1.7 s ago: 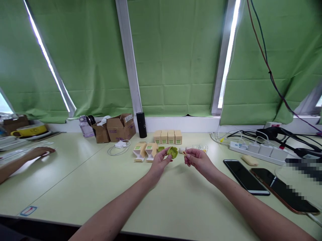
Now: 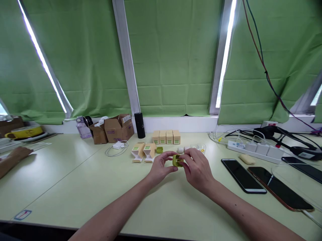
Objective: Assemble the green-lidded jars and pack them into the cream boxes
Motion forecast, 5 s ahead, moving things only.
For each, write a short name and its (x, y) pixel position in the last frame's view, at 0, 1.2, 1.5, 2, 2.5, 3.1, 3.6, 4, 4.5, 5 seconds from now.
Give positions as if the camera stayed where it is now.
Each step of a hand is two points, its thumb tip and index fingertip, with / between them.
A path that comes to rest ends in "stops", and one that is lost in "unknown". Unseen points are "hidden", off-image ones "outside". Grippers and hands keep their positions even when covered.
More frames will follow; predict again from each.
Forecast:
left hand: (179, 169)/(177, 155) (179, 171)/(178, 157) (179, 169)/(178, 156) (178, 167)/(176, 154) (173, 160)/(174, 160) (174, 160)/(174, 163) (174, 160)/(173, 163) (174, 159)/(173, 163) (173, 159)/(172, 163) (172, 158)/(171, 161)
right hand: (184, 160)/(180, 160) (184, 160)/(180, 164) (184, 163)/(179, 160) (183, 166)/(176, 154) (185, 164)/(180, 154) stops

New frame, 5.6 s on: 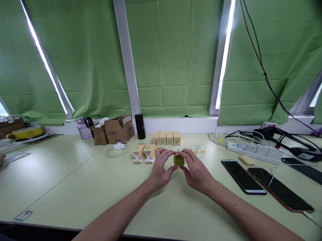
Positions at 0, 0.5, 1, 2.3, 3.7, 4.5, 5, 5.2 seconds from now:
left hand: (176, 166)/(177, 155) (176, 165)/(177, 154) (175, 164)/(176, 154) (175, 164)/(176, 154) (173, 157)/(171, 156) (173, 161)/(173, 154) (175, 168)/(180, 157) (175, 166)/(177, 154)
right hand: (185, 166)/(177, 154) (183, 165)/(177, 158) (183, 163)/(176, 160) (183, 164)/(176, 162) (184, 165)/(178, 153) (181, 162)/(179, 153) (179, 163)/(177, 157) (181, 159)/(178, 155)

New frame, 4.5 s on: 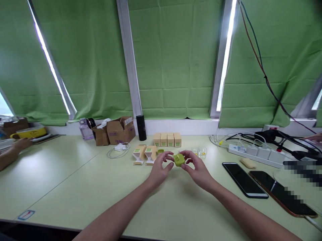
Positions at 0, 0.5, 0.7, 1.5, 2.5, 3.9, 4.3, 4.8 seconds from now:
green square jar lid: (179, 159) (179, 164) (177, 162) (168, 154) (171, 155) (174, 157) (174, 158) (176, 160)
small gold loop pin: (178, 157) (174, 159) (172, 160) hidden hidden hidden hidden hidden
small white jar insert: hidden (188, 151) (188, 151) hidden (185, 152) (183, 156) (181, 159) (181, 160)
left hand: (174, 162)/(174, 155) (176, 169)/(181, 158) (176, 167)/(178, 156) (167, 155)/(169, 152) (169, 156)/(173, 151) (174, 158)/(173, 153) (176, 160)/(174, 154) (177, 162)/(174, 155)
right hand: (182, 164)/(180, 155) (180, 164)/(178, 159) (182, 161)/(179, 157) (185, 156)/(180, 151) (189, 151)/(186, 150) (184, 159)/(182, 153) (181, 161)/(181, 157) (179, 162)/(180, 160)

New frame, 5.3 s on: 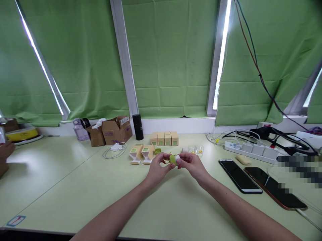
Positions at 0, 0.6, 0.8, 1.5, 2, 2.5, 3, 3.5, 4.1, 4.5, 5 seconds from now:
left hand: (176, 164)/(171, 158) (174, 161)/(171, 152) (175, 165)/(174, 151) (173, 159)/(174, 150) (176, 160)/(176, 154) (175, 160)/(174, 153) (174, 160)/(174, 152) (177, 161)/(175, 152) (176, 160)/(176, 153) (173, 158)/(174, 151) (169, 160)/(169, 149)
right hand: (175, 160)/(175, 160) (176, 157)/(176, 154) (177, 156)/(177, 155) (177, 164)/(173, 154) (177, 164)/(172, 159) (178, 163)/(172, 160) (177, 163)/(172, 158) (177, 163)/(172, 162) (177, 163)/(173, 162) (179, 165)/(175, 156) (179, 157)/(180, 153)

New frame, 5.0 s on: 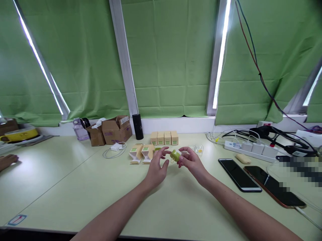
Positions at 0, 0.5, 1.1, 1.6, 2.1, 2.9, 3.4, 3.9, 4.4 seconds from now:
green square jar lid: (175, 155) (173, 158) (167, 151) (167, 151) (164, 149) (164, 148) (166, 151) (169, 153) (170, 155)
small white jar insert: (179, 153) (175, 154) (170, 155) (170, 154) (167, 153) (166, 152) (168, 155) (171, 157) (172, 159)
clear jar with yellow label: (199, 150) (199, 150) (199, 150) (202, 147) (184, 150) (177, 160) (174, 163) stops
left hand: (169, 159)/(169, 148) (172, 163)/(173, 153) (168, 152)/(168, 152) (168, 152)/(168, 152) (165, 150)/(166, 151) (163, 150)/(165, 151) (166, 152)/(167, 152) (169, 154)/(169, 155) (170, 156)/(170, 155)
right hand: (179, 156)/(180, 152) (179, 153)/(178, 160) (198, 148)/(195, 144) (203, 147)/(201, 148) (190, 147)/(189, 145) (175, 163)/(180, 150) (173, 165)/(178, 153) (174, 162)/(178, 153) (175, 161)/(178, 153)

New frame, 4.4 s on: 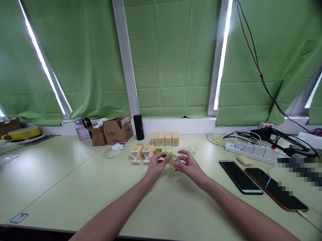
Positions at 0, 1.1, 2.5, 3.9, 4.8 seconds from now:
green square jar lid: (171, 155) (172, 157) (175, 155) (179, 153) (171, 159)
clear jar with yellow label: (175, 163) (175, 163) (175, 158) (179, 156) (172, 163)
left hand: (171, 156)/(171, 156) (173, 159)/(172, 157) (175, 163)/(172, 153) (170, 157)/(170, 153) (171, 166)/(172, 156)
right hand: (176, 162)/(179, 154) (175, 162)/(179, 154) (180, 157)/(178, 152) (185, 152)/(182, 151) (182, 162)/(184, 154)

